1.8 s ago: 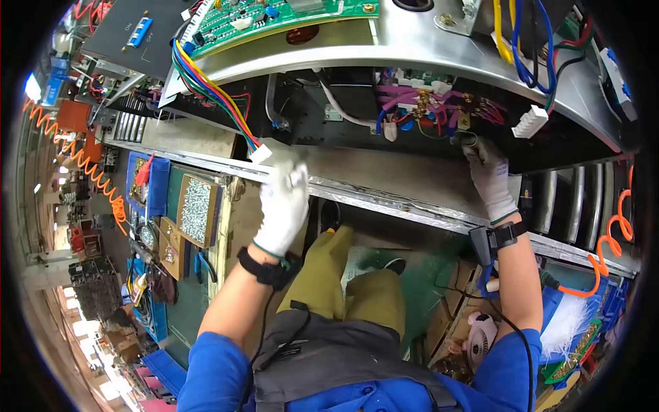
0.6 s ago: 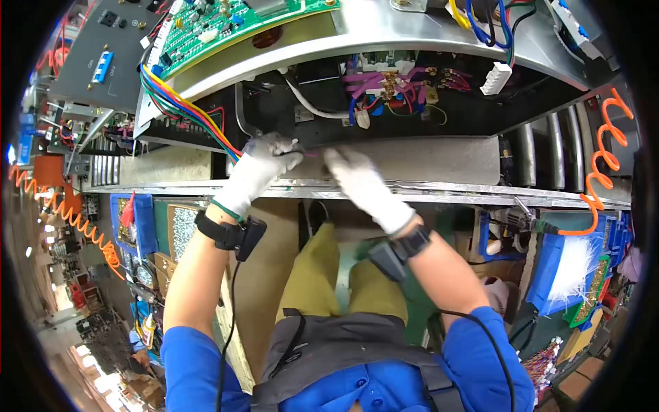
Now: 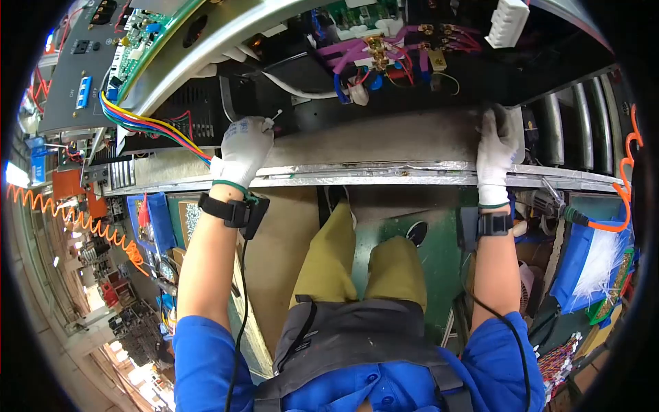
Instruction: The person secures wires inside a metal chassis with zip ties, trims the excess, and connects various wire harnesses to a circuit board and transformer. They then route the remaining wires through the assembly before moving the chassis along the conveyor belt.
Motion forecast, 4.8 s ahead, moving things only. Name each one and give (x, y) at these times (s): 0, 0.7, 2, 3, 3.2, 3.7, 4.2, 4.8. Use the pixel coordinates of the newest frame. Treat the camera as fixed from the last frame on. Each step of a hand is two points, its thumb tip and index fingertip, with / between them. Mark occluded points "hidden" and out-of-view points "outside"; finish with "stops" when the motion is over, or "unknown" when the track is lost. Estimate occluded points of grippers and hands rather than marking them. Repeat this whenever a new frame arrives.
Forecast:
small bunch of white zip ties: (272, 119) (278, 120) (475, 216) (534, 46) (527, 43) hidden hidden hidden
white zip tie: hidden hidden (488, 201) hidden hidden (554, 76) (548, 80) (572, 63)
left hand: (270, 128)/(264, 128) (273, 126)/(267, 123) (475, 233)/(463, 241) (539, 49)/(525, 28) (534, 49)/(519, 31) (539, 69)/(541, 70) (536, 72)/(531, 69) (535, 62)/(509, 28)
right hand: (482, 113)/(484, 106) (484, 114)/(482, 107) (509, 227)/(505, 204) (560, 70)/(551, 38) (550, 70)/(544, 56) (576, 94)/(573, 77) (578, 89)/(572, 71) (604, 91)/(592, 76)

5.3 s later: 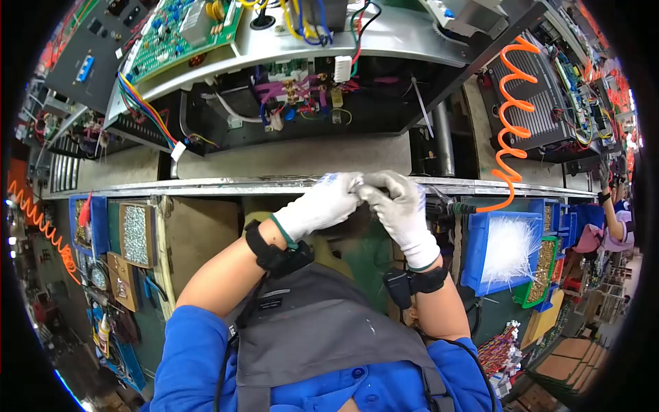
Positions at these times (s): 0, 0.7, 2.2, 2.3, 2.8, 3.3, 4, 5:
small bunch of white zip ties: (356, 185) (298, 170) (288, 192) (284, 189) (269, 179) hidden hidden hidden
white zip tie: hidden (324, 149) (315, 153) (309, 146) (285, 115) hidden hidden hidden
left hand: (359, 191)/(362, 189) (301, 163)/(299, 169) (269, 129)/(277, 129) (275, 142)/(279, 131) (269, 126)/(275, 132) (262, 140)/(272, 141) (275, 147)/(264, 137) (263, 147)/(263, 146)
right hand: (363, 188)/(362, 184) (324, 145)/(322, 149) (308, 157)/(308, 165) (322, 168)/(319, 171) (304, 124)/(302, 115) (288, 131)/(284, 126) (280, 137)/(278, 126) (279, 139)/(283, 127)

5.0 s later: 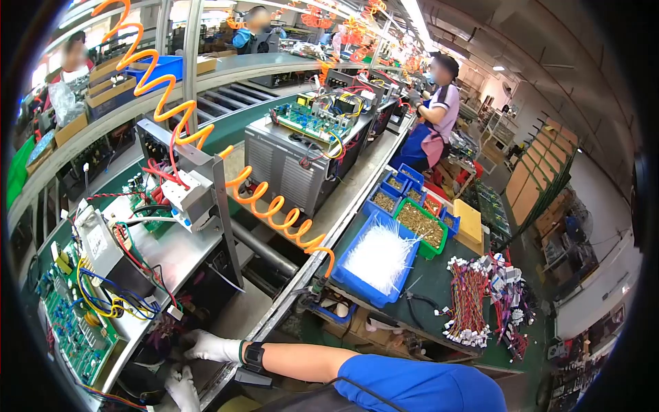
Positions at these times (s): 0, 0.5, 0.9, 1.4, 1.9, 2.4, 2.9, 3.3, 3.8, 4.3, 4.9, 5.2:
small bunch of white zip ties: hidden hidden hidden hidden hidden (264, 376) (202, 401) (211, 389) (213, 374) (206, 379) (210, 373) hidden
white zip tie: hidden hidden hidden hidden hidden (271, 355) (227, 353) hidden hidden hidden (195, 354) hidden
left hand: (184, 368)/(183, 367) (192, 366)/(176, 361) (193, 369)/(190, 362) (190, 367)/(192, 369) (272, 381)/(270, 378) (270, 372)/(266, 368) (207, 395)/(206, 394) (177, 363)/(176, 360) (176, 360)/(176, 358) (173, 360)/(178, 360) (170, 353)/(174, 353) (173, 356)/(181, 362)
right hand: (187, 359)/(181, 349) (191, 372)/(187, 369) (198, 361)/(172, 348) (190, 361)/(179, 352) (264, 388)/(267, 381) (274, 349)/(273, 346) (238, 351)/(237, 353) (195, 347)/(195, 347) (197, 347)/(194, 351) (190, 348)/(191, 347) stops

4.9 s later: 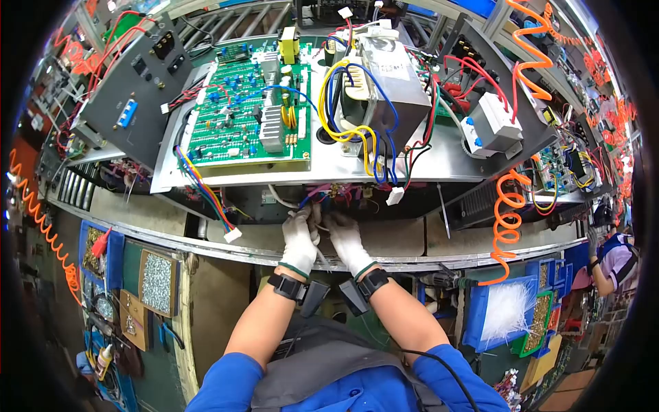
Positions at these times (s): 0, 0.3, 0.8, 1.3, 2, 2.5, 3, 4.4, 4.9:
left hand: (306, 207)/(311, 211) (304, 210)/(304, 221) (306, 226)/(304, 225) (327, 222)/(321, 209) (314, 234)/(313, 212) (321, 230)/(318, 210) (310, 231)/(324, 208) (283, 223)/(280, 215) (315, 215)/(310, 224)
right hand: (325, 217)/(324, 215) (326, 220)/(328, 216) (324, 217)/(327, 216) (331, 225)/(330, 215) (331, 227)/(327, 219) (328, 228)/(328, 221) (331, 236)/(328, 224) (325, 231)/(325, 215) (317, 211)/(318, 207)

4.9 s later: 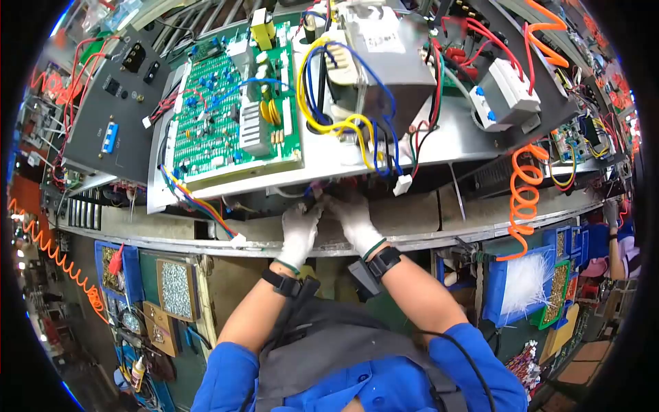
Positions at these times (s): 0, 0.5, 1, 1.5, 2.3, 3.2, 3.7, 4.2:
small bunch of white zip ties: hidden hidden (470, 337) (456, 324) (396, 352) (238, 284) hidden hidden
multicolored wire harness with white connector: (201, 204) (201, 204) (201, 204) (201, 204) (201, 204) (201, 204) (127, 138) (119, 186)
wire bundle with translucent sleeved connector: (318, 193) hidden hidden hidden (331, 247) hidden hidden hidden
left hand: (321, 203)/(317, 212) (327, 221)/(336, 226) (499, 314)/(491, 316) (492, 300)/(484, 303) (398, 357)/(387, 358) (228, 292)/(233, 294) (116, 171)/(118, 103) (115, 216)/(123, 226)
right hand: (323, 198)/(323, 192) (369, 266)/(366, 246) (456, 335)/(445, 332) (453, 347)/(443, 343) (406, 347)/(406, 346) (258, 254)/(266, 231) (80, 140)/(102, 107) (141, 142)/(157, 125)

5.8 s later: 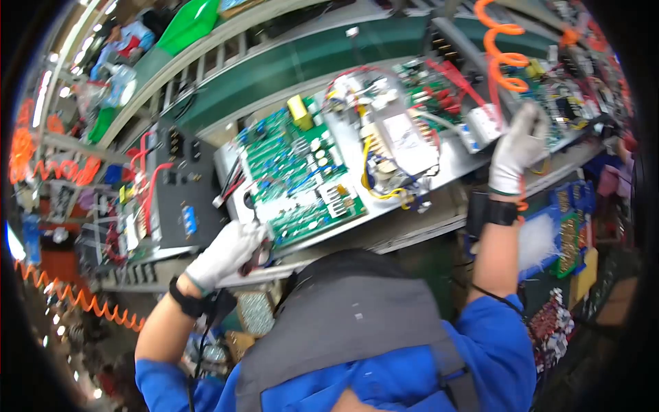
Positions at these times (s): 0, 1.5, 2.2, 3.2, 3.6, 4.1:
metal chassis with circuit board and transformer: (355, 165) (350, 150) (327, 180) stops
white zip tie: hidden hidden hidden (321, 278) (295, 261) (354, 262)
multicolored wire harness with white connector: (259, 250) (295, 267) (295, 267) (295, 267) (282, 267) (293, 253)
left hand: (260, 249)/(265, 247) (275, 251)/(283, 238) (271, 295)/(295, 291) (266, 260)/(278, 248) (267, 290)/(280, 271) (293, 265)/(289, 243)
right hand: (530, 105)/(526, 102) (413, 249)/(417, 237) (255, 305)/(252, 292) (340, 301)/(338, 293) (301, 273)/(299, 268) (381, 279)/(380, 269)

